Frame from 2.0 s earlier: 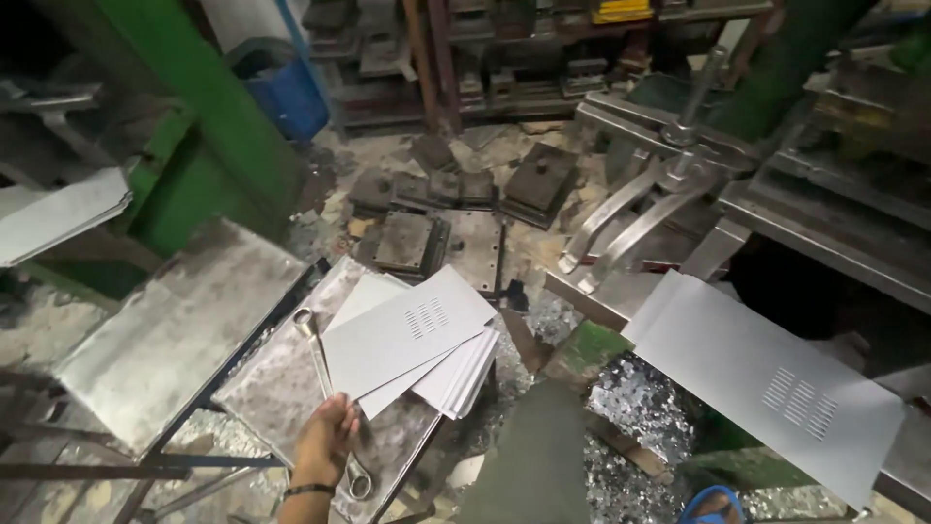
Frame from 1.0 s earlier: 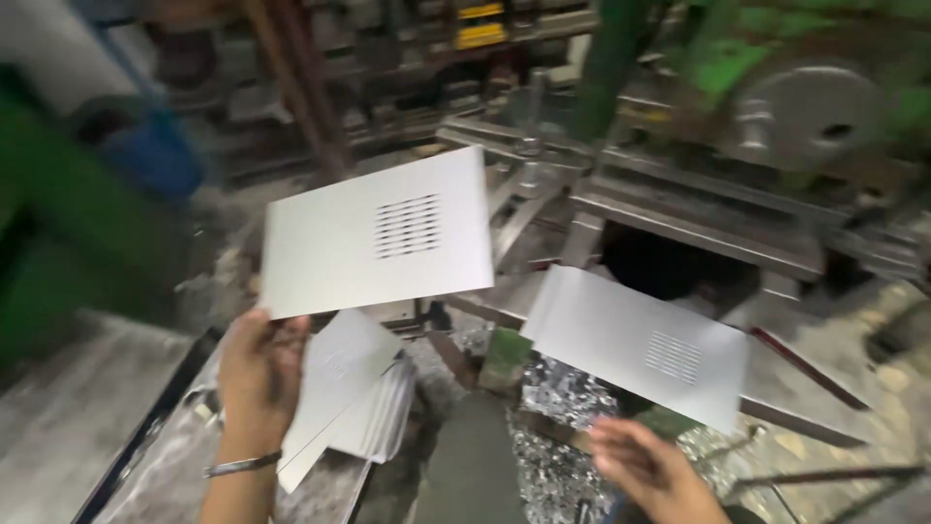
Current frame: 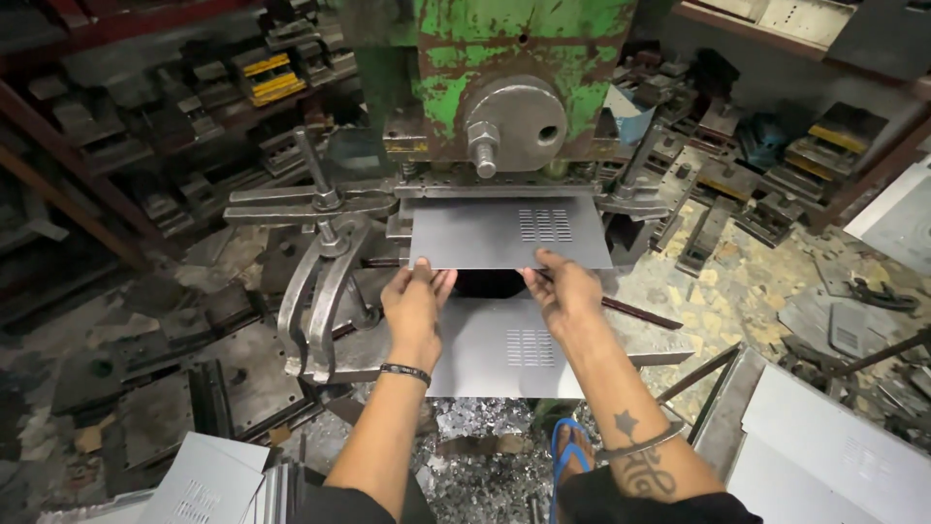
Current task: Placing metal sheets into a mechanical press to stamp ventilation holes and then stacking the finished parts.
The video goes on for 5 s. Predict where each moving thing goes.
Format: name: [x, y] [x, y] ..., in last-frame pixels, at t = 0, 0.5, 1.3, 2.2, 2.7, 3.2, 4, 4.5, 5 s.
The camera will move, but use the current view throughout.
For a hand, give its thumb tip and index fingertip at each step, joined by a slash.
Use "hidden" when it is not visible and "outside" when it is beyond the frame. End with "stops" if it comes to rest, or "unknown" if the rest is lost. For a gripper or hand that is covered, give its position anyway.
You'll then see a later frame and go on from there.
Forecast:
grey vented metal sheet: [509, 233] [480, 230] [473, 234] [496, 330] [500, 346] stops
grey vented metal sheet: [204, 486] [204, 486] [204, 486] [204, 486] [207, 431] [211, 359] [510, 234] [478, 232] [470, 230]
left hand: [423, 261]/[427, 266] [391, 258]/[394, 260] [382, 258]/[386, 261] [224, 488]/[220, 483] unknown
right hand: [544, 256]/[541, 253] [513, 250]/[515, 251] [503, 252]/[505, 256] [529, 358]/[524, 357] [546, 373]/[534, 407] [503, 401]/[492, 396] [545, 258]/[540, 260] [510, 255]/[508, 260] [503, 252]/[501, 259]

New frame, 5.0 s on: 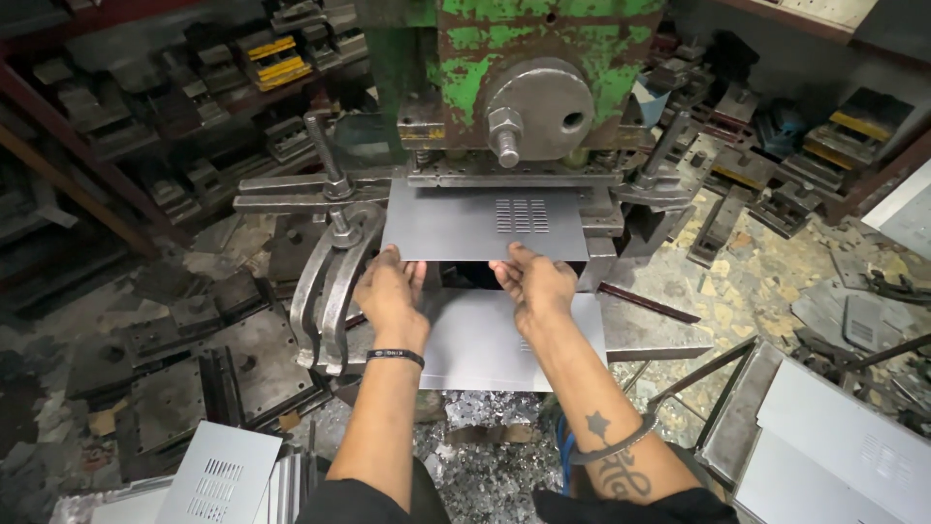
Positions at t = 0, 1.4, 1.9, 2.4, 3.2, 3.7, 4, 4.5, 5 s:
grey vented metal sheet: [484, 223] [516, 330] [517, 342] stops
grey vented metal sheet: [221, 477] [221, 477] [179, 456] [131, 432] [533, 226] [507, 224] [490, 224] stops
left hand: [393, 248]/[394, 248] [300, 471]/[316, 464] unknown
right hand: [516, 245]/[514, 252] [542, 364]/[535, 380] [549, 378]/[534, 410] [541, 388]/[526, 411] [559, 252]/[550, 253] [530, 246]/[526, 245] [513, 243]/[512, 250] stops

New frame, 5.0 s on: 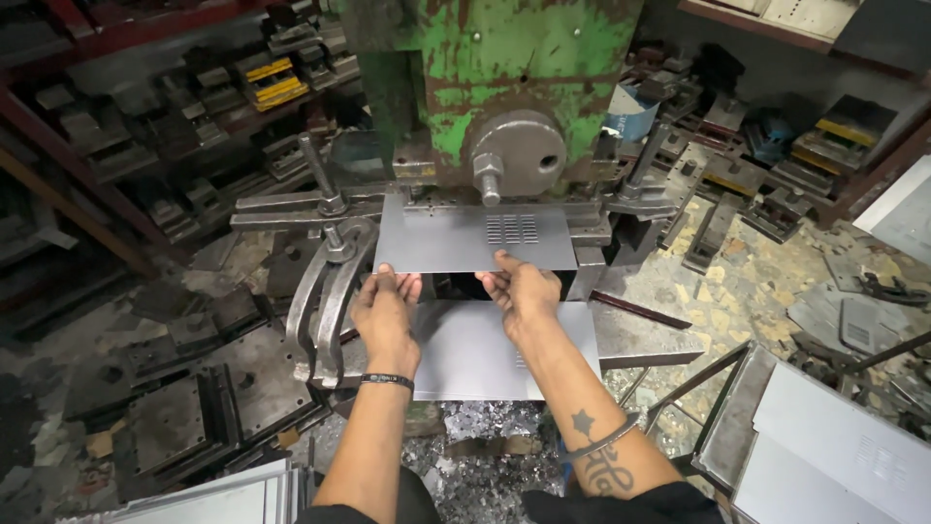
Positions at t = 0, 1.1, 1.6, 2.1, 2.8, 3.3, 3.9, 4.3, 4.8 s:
grey vented metal sheet: [474, 237] [500, 348] [503, 351] [492, 351] stops
grey vented metal sheet: [211, 505] [211, 505] hidden hidden [509, 240] [490, 239] [469, 236] stops
right hand: [501, 253]/[502, 261] [538, 370]/[530, 393] [552, 393]/[549, 422] [509, 411]/[502, 429] [541, 266]/[536, 269] [521, 259]/[516, 262] [497, 258]/[495, 263] stops

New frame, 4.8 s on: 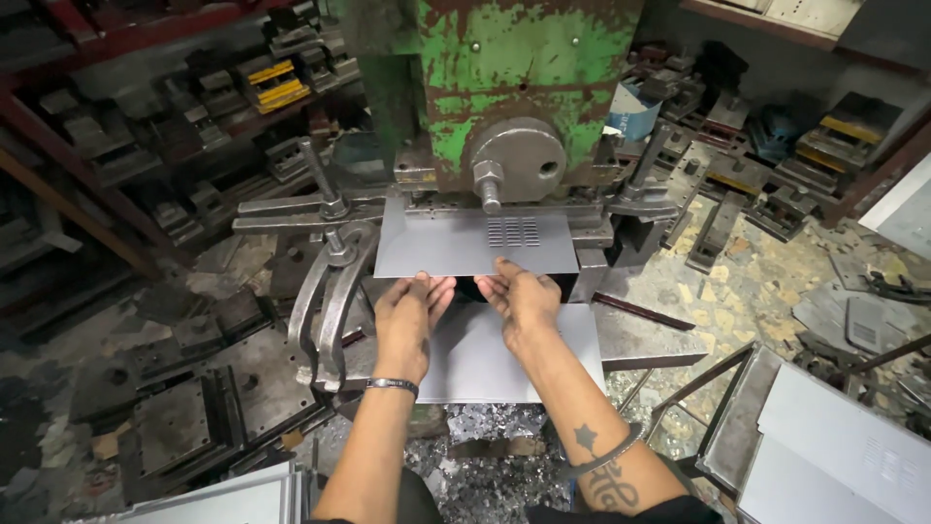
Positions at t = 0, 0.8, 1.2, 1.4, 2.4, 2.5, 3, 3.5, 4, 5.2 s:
grey vented metal sheet: [476, 242] [507, 355] [501, 361] stops
grey vented metal sheet: [218, 507] [218, 507] [218, 507] [218, 507] [514, 267] [517, 251] [492, 240] [477, 241] [478, 245] [571, 351]
left hand: [421, 275]/[430, 279] [87, 455]/[67, 460] unknown
right hand: [502, 261]/[500, 267] [546, 380]/[538, 394] [529, 408]/[519, 436] [525, 414]/[515, 441] [552, 301]/[543, 301] [551, 277]/[543, 285] [521, 261]/[515, 263] [504, 260]/[501, 266] [504, 261]/[503, 266] [596, 390]/[589, 385]

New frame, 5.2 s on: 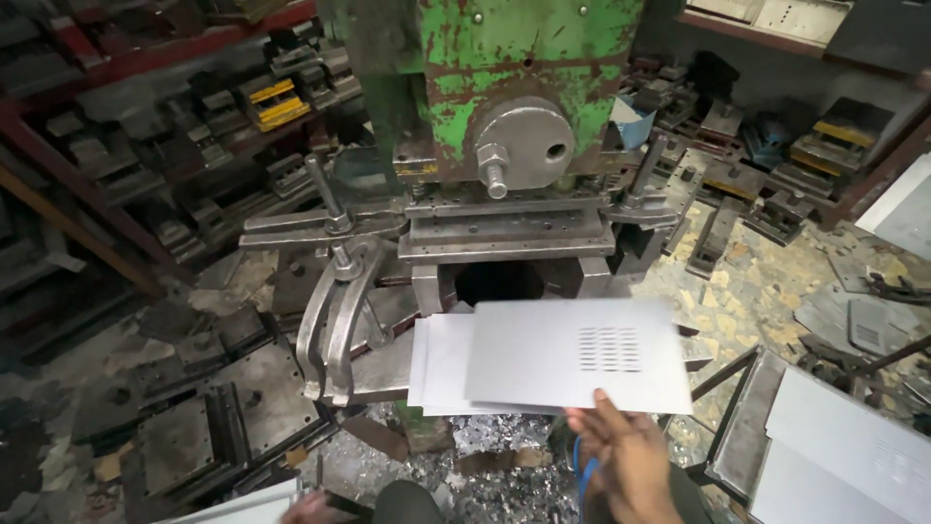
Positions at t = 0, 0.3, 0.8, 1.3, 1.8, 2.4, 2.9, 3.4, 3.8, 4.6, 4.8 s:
grey vented metal sheet: [577, 355] [641, 306] [524, 380] [487, 391] [530, 329] [521, 341] [522, 352] [528, 372] [525, 381] [536, 388] [534, 387]
left hand: [325, 497]/[320, 492] [434, 386]/[432, 400] [428, 426]/[430, 422] [417, 433]/[418, 433] [439, 370]/[441, 364] [451, 360]/[431, 333] [444, 356]/[443, 343] [420, 374]/[419, 358] [416, 384]/[371, 340] [416, 373]/[389, 337] [406, 357]/[389, 337]
right hand: [603, 396]/[596, 391] [667, 371]/[660, 372] [525, 430]/[482, 388] [476, 446]/[471, 400] [596, 329]/[600, 313] [576, 342]/[593, 298] [592, 339]/[593, 316] [616, 354]/[621, 322] [616, 356]/[670, 281] [626, 364]/[676, 290] [628, 366]/[675, 292]

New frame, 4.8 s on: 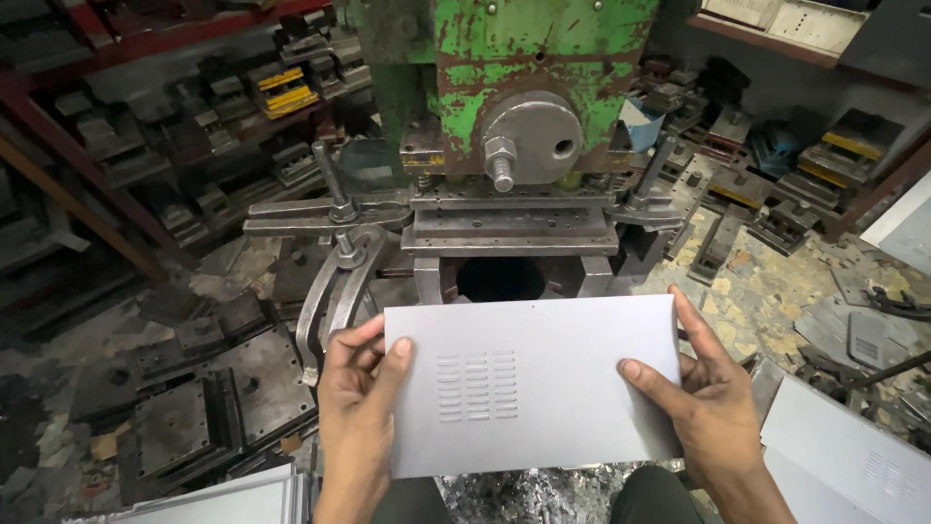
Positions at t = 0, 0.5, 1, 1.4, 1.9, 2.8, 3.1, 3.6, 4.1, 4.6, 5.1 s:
left hand: [405, 348]/[389, 327] [400, 342]/[376, 310] [393, 344]/[381, 312] [391, 343]/[382, 312] [392, 343]/[383, 312] [393, 342]/[383, 313] [393, 344]/[383, 316] [391, 346]/[381, 318] [398, 343]/[389, 315] stops
right hand: [628, 367]/[679, 296] [625, 358]/[682, 290] [637, 361]/[676, 308] [643, 362]/[678, 309] [643, 364]/[681, 313] [637, 365]/[671, 314] [634, 367]/[668, 316] [627, 369]/[661, 318] [635, 371]/[669, 322] stops

